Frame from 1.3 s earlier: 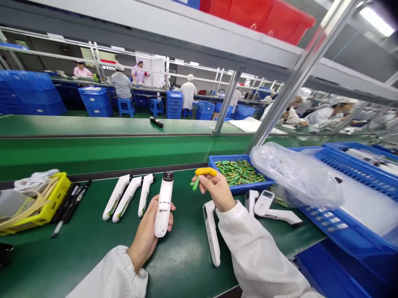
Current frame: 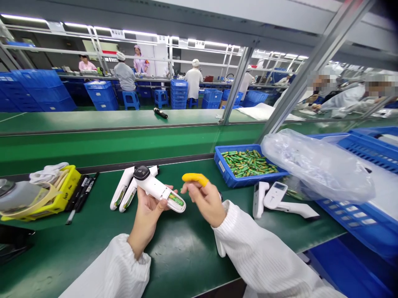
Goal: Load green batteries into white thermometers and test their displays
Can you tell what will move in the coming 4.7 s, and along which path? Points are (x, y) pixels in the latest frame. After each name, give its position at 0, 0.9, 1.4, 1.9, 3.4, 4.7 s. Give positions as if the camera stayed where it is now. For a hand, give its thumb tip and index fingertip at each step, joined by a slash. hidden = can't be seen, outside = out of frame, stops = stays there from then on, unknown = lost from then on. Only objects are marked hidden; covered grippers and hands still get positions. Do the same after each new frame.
white thermometer: (160, 190) (155, 191) (163, 199) (163, 188) (159, 181) (159, 181)
white thermometer: (219, 240) (219, 240) (219, 240) (219, 240) (169, 199) (158, 190)
green battery: (177, 199) (172, 205) (165, 216) hidden hidden hidden
green battery: hidden (175, 200) (167, 215) hidden hidden hidden
green battery: hidden hidden hidden hidden (185, 192) (172, 197)
left hand: (167, 196)/(153, 176) (168, 198)/(154, 181) (168, 198)/(163, 176) (165, 195)/(164, 175) (167, 190)/(177, 192) (167, 193)/(148, 171)
right hand: (186, 188)/(181, 184) (174, 213)/(178, 201) (208, 167)/(207, 165) (224, 165)/(227, 162) (187, 185)/(184, 183) (184, 196)/(179, 198)

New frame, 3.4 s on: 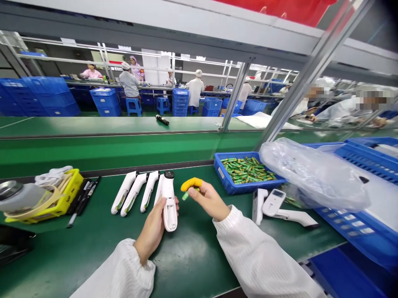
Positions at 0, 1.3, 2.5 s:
white thermometer: (169, 203) (160, 194) (171, 196)
green battery: (185, 196) (173, 200) (167, 204)
green battery: hidden (180, 203) (170, 204)
left hand: (167, 194)/(177, 197) (168, 197)/(150, 176) (172, 201)/(171, 184)
right hand: (187, 189)/(184, 187) (185, 199)/(179, 202) (170, 212)/(180, 212)

